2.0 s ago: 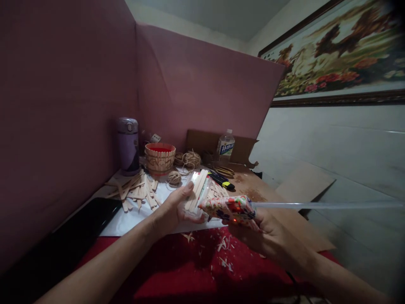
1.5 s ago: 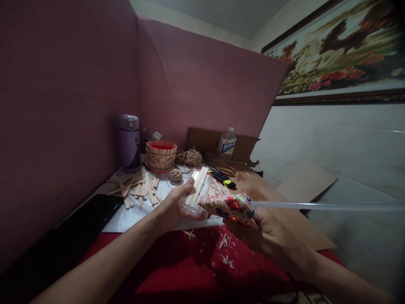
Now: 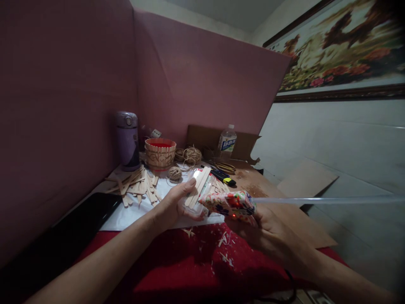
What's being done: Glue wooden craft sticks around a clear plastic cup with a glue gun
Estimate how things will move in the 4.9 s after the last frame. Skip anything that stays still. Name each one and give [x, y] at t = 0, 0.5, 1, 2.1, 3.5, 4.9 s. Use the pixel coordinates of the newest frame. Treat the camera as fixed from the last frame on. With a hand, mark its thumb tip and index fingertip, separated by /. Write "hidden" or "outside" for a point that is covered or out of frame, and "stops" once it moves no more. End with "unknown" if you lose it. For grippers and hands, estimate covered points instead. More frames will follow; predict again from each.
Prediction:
floral hot glue gun: [230, 203] [232, 201] [234, 199] [239, 193] [244, 187] [246, 184]
right hand: [226, 220]/[238, 232] [229, 216]/[243, 228] [229, 213]/[244, 225] [232, 207]/[247, 218] [239, 205]/[255, 215] [241, 200]/[250, 211]

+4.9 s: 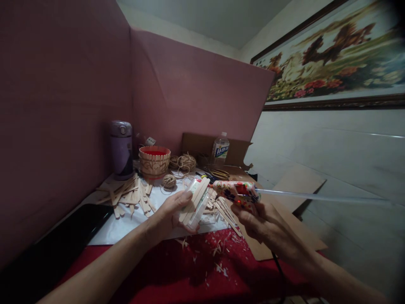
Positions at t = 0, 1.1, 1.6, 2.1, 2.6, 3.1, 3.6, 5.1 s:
clear plastic cup with craft sticks: [195, 203] [195, 203] [195, 203] [192, 198] [186, 189] [183, 186] [183, 187] [188, 193]
floral hot glue gun: [237, 192] [238, 191] [244, 190] [264, 189] [257, 211] [267, 212] stops
left hand: [194, 194]/[197, 201] [192, 192]/[198, 200] [193, 194]/[197, 202] [190, 188]/[196, 194] [184, 183]/[190, 182] [180, 183]/[183, 176] [182, 183]/[187, 179] [185, 185]/[195, 185]
right hand: [233, 207]/[242, 218] [231, 207]/[242, 221] [236, 206]/[247, 225] [260, 196]/[258, 197] [262, 215]/[255, 203] [208, 195]/[208, 200] [208, 192]/[206, 198] [213, 190]/[222, 163]

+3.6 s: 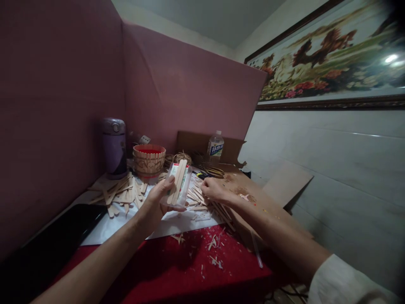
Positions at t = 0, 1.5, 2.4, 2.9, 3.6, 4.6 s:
clear plastic cup with craft sticks: [178, 185] [183, 190] [194, 199] stops
wooden craft stick: hidden [211, 187] [206, 194] [200, 200] stops
left hand: [178, 180]/[182, 177] [181, 183]/[190, 183] [192, 191]/[199, 193] [190, 190]/[198, 193] [192, 190]/[198, 195] [194, 193]/[197, 192]
right hand: [204, 190]/[201, 195] [208, 187]/[216, 160] [209, 180]/[211, 173] [207, 181]/[210, 175] [205, 182]/[208, 176] [204, 184]/[206, 179]

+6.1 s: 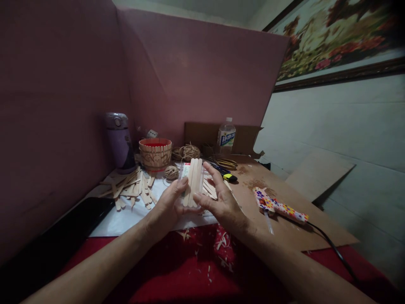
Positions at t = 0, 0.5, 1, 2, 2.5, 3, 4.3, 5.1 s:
clear plastic cup with craft sticks: [192, 184] [191, 183] [198, 192] [196, 198] [195, 199] [195, 196] [188, 184] [185, 182]
wooden craft stick: [198, 182] [196, 181] [207, 193] [202, 201] [202, 203] [199, 197] [187, 182] [184, 178]
left hand: [189, 178]/[200, 176] [189, 177]/[198, 175] [198, 191]/[198, 178] [206, 201]/[197, 177] [207, 202]/[199, 178] [205, 195]/[199, 178] [191, 178]/[193, 171] [181, 173]/[178, 171]
right hand: [196, 194]/[203, 163] [196, 194]/[204, 164] [204, 180]/[202, 163] [208, 182]/[205, 184] [206, 185]/[208, 190] [211, 178]/[205, 174] [183, 208]/[195, 171] [201, 182]/[198, 171]

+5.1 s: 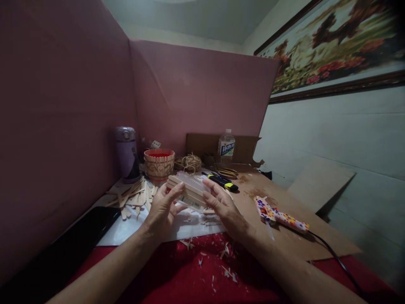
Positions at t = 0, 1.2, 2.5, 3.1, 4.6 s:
left hand: [186, 183]/[182, 180] [190, 191]/[179, 170] [192, 191]/[183, 174] [195, 195]/[181, 172] [190, 189]/[177, 173]
right hand: [204, 191]/[201, 180] [210, 185]/[201, 183] [203, 192]/[203, 181] [207, 187]/[205, 179] [205, 189]/[203, 178]

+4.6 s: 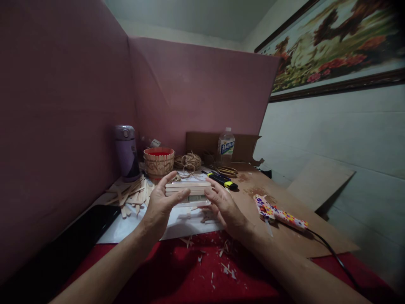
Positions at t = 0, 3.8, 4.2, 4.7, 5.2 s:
clear plastic cup with craft sticks: [189, 188] [198, 185] [193, 180] [196, 187] [194, 193]
wooden craft stick: [188, 184] [198, 175] [197, 174] [192, 185] [190, 192]
left hand: [189, 187]/[176, 172] [181, 179]/[176, 172] [194, 186]/[194, 181] [186, 187]/[200, 183] [192, 187]/[203, 185]
right hand: [205, 187]/[202, 176] [219, 179]/[208, 173] [208, 188]/[200, 175] [202, 206]/[205, 172] [195, 218]/[205, 171]

